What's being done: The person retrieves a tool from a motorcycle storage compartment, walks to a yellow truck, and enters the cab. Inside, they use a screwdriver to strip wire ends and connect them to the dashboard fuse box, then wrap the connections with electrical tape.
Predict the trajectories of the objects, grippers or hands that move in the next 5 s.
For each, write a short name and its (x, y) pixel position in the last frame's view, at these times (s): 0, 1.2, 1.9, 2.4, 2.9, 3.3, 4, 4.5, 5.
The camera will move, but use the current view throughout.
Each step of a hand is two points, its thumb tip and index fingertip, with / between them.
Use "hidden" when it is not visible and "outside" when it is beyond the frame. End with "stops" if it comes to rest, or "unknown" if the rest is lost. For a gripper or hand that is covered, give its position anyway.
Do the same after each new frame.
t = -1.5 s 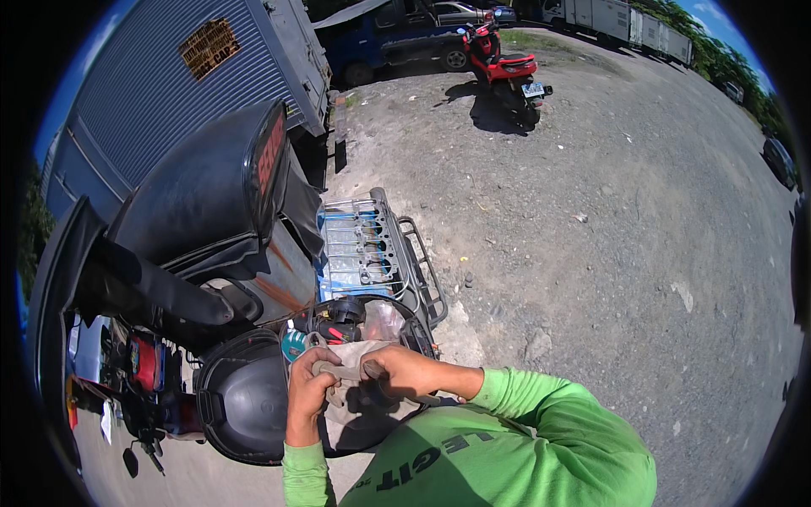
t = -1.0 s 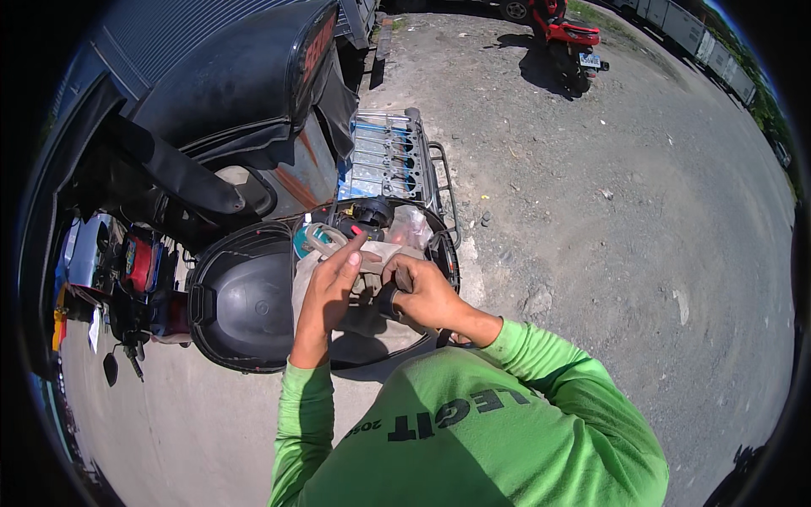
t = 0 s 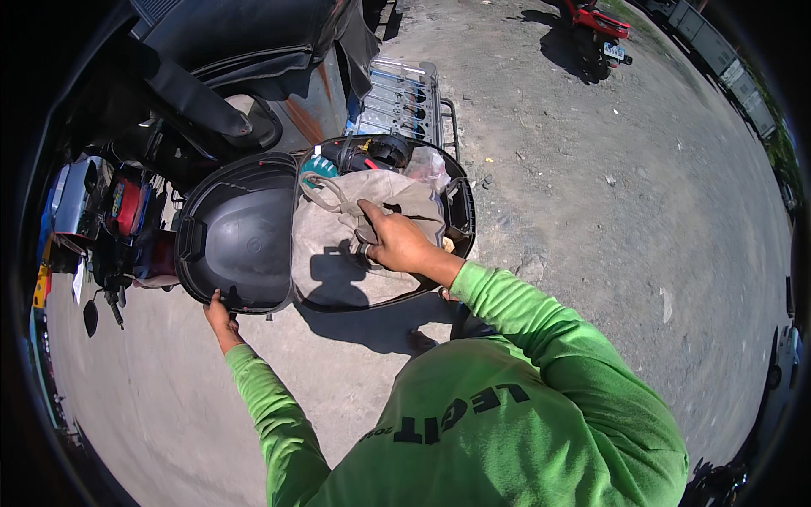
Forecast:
gray motorcycle top box lid: (238, 234) (380, 199) (365, 220) stops
yellow-handled pliers: (365, 233) (531, 248) (502, 262) (474, 212) (452, 200) (452, 199) (424, 372) (441, 436) (344, 440)
black electrical tape roll: (365, 251) (536, 262) hidden hidden hidden hidden hidden hidden hidden
bunch of keys: hidden (482, 218) (482, 218) (483, 194) (469, 216) (467, 216) (464, 238) (490, 212) hidden
left hand: (216, 289)/(213, 289) (488, 186)/(475, 193) (492, 255)/(485, 237) (497, 225)/(468, 193) (457, 198)/(448, 174) (461, 193)/(450, 171) (434, 378)/(431, 359) (438, 434)/(441, 433) (340, 439)/(344, 434)
right hand: (373, 254)/(364, 204) (539, 259)/(531, 252) (504, 269)/(489, 237) (492, 191)/(488, 186) (455, 201)/(454, 198) (441, 203)/(444, 204) (439, 222)/(440, 233) (468, 205)/(466, 205) (501, 174)/(495, 177)

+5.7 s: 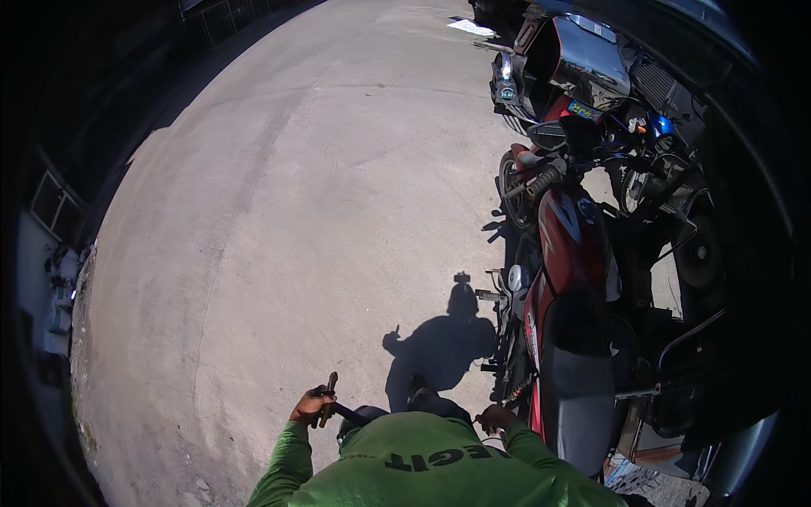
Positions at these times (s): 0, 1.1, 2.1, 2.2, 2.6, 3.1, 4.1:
yellow-handled pliers: (328, 394) (394, 100) (405, 28) (405, 23) (402, 15) (427, 6) (428, 19)
black electrical tape roll: hidden (396, 100) (405, 28) (404, 24) (403, 16) (426, 6) hidden
bunch of keys: hidden hidden (395, 45) (392, 42) (394, 26) (396, 11) hidden
left hand: (338, 397)/(334, 394) (388, 89)/(394, 99) (394, 40)/(405, 42) (395, 37)/(405, 40) (398, 26)/(403, 31) (394, 7)/(397, 12) (392, 14)/(392, 17)
right hand: (473, 419)/(482, 427) (393, 101)/(393, 109) (402, 27)/(401, 30) (403, 23)/(400, 25) (403, 15)/(403, 18) (425, 6)/(424, 7) (424, 19)/(426, 20)

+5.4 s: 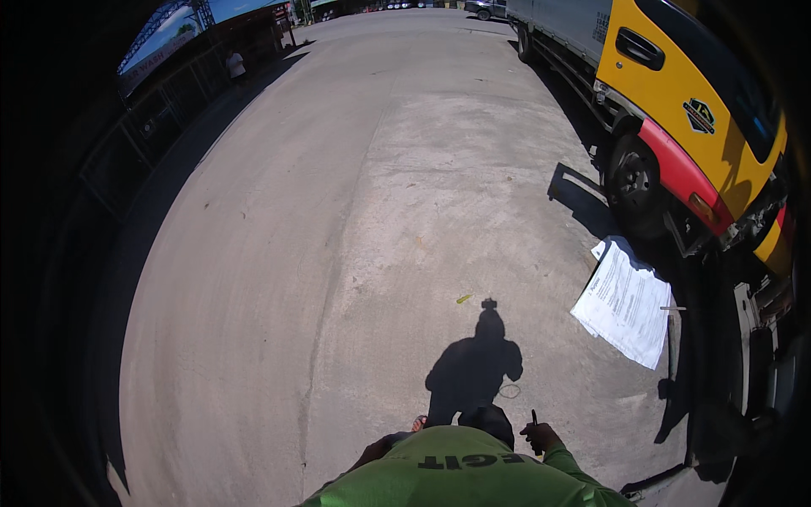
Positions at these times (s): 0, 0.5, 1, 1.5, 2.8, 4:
yellow-handled pliers: (535, 426) (533, 289) (539, 235) (540, 222) (578, 181) (703, 140)
left hand: (401, 438)/(403, 433) (420, 298)/(420, 299) (443, 203)/(444, 207) (471, 158)/(471, 163) (572, 137)/(573, 143) (643, 173)/(645, 180)
right hand: (522, 431)/(525, 435) (522, 294)/(523, 298) (529, 232)/(528, 237) (532, 217)/(531, 222) (575, 176)/(572, 178) (708, 135)/(713, 144)

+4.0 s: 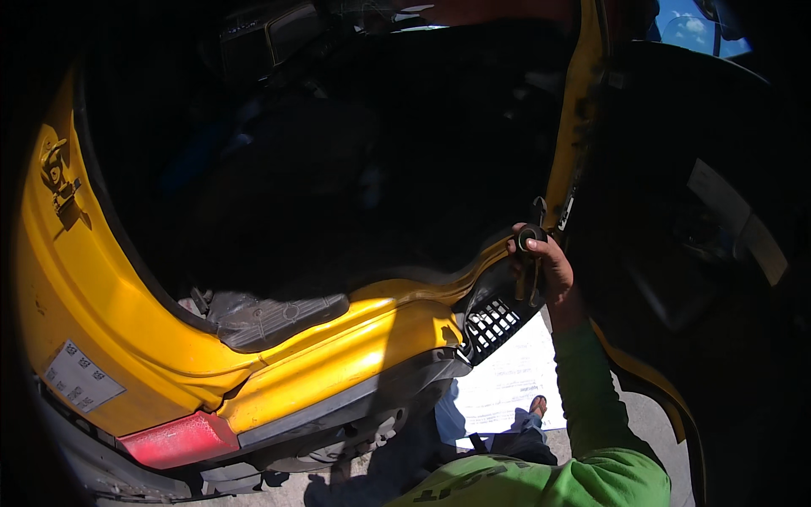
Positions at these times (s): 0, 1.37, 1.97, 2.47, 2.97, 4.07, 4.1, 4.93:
yellow-handled pliers: (526, 269) hidden hidden hidden hidden (288, 149) stops
black electrical tape roll: (531, 238) hidden hidden hidden hidden (276, 187) (279, 186) hidden
left hand: (436, 437)/(437, 428) (336, 18)/(331, 8) (313, 103)/(320, 86) (321, 143)/(322, 114) (306, 133)/(299, 126) (292, 144)/(289, 153) stops
right hand: (530, 241)/(515, 230) outside unknown

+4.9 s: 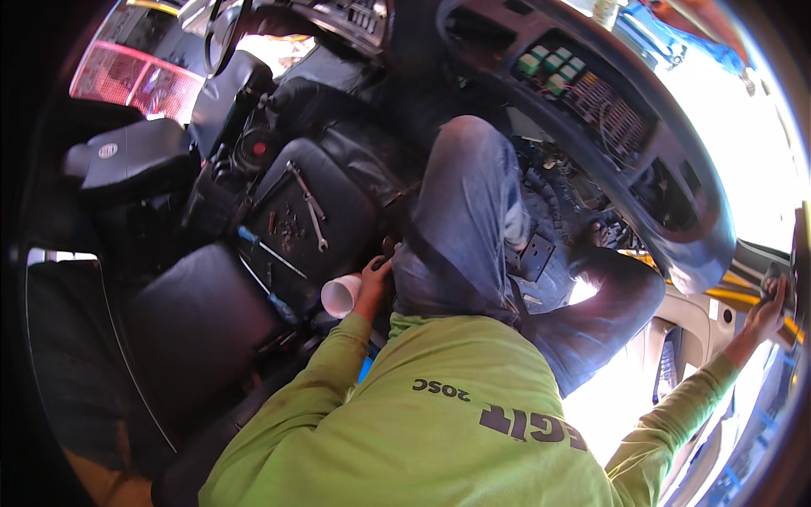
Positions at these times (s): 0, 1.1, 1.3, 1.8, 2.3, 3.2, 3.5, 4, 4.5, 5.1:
yellow-handled pliers: (389, 253) (338, 188) (372, 165) (508, 194) (566, 219) (560, 230) (556, 223) (517, 223) (511, 187) (509, 201)
black electrical tape roll: hidden (323, 184) (352, 164) hidden hidden (326, 189) stops
thin black electrical tape roll: hidden hidden hidden (500, 249) (548, 265) (541, 274) (535, 268) (513, 246) (491, 224) (495, 222)
thin red and black wire: hidden hidden hidden hidden hidden (293, 183) (278, 195) (295, 104) (498, 131) (485, 152)
left hand: (390, 259)/(391, 257) (337, 176)/(340, 169) (365, 162)/(370, 141) (347, 167)/(337, 159) (335, 140)/(329, 137) (258, 182)/(256, 178) (236, 213)/(235, 223) (296, 105)/(297, 100) (482, 137)/(491, 127) (485, 158)/(494, 135)
right hand: (780, 281)/(777, 281) (767, 286)/(765, 283) (605, 199)/(617, 176) (486, 228)/(494, 204) (551, 230)/(558, 219) (543, 243)/(551, 228) (541, 238)/(546, 223) (523, 240)/(524, 213) (494, 205)/(508, 212) (498, 219)/(513, 212)

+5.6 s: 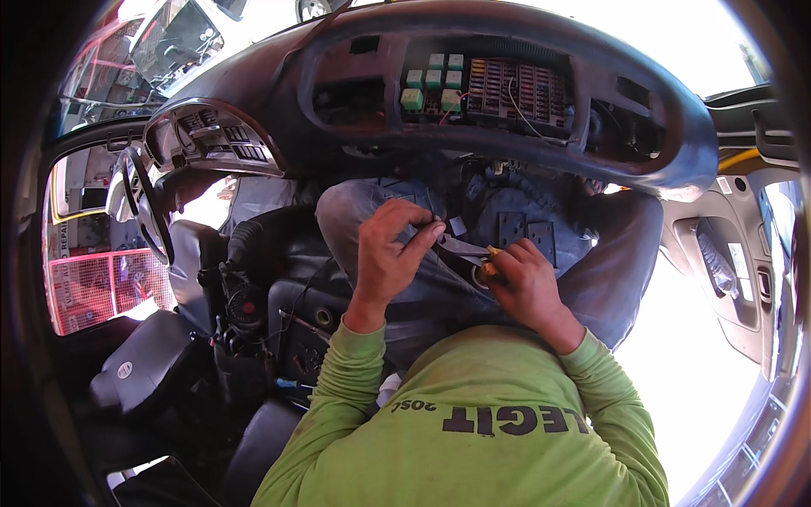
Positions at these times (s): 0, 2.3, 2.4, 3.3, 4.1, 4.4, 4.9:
yellow-handled pliers: (476, 255) (516, 225) (519, 224) (517, 229) stops
thin red and black wire: (438, 226) (447, 277) (447, 277) (442, 236) (415, 206) (398, 194) (392, 186)
left hand: (438, 227)/(430, 221) (439, 284)/(444, 269) (433, 294)/(438, 280) (416, 232)/(427, 222) (412, 212)/(423, 204) (388, 206)/(401, 191) (388, 197)/(399, 185)
right hand: (489, 275)/(497, 264) (490, 249)/(499, 241) (496, 245)/(503, 236) (497, 251)/(504, 242) (504, 252)/(511, 242) stops

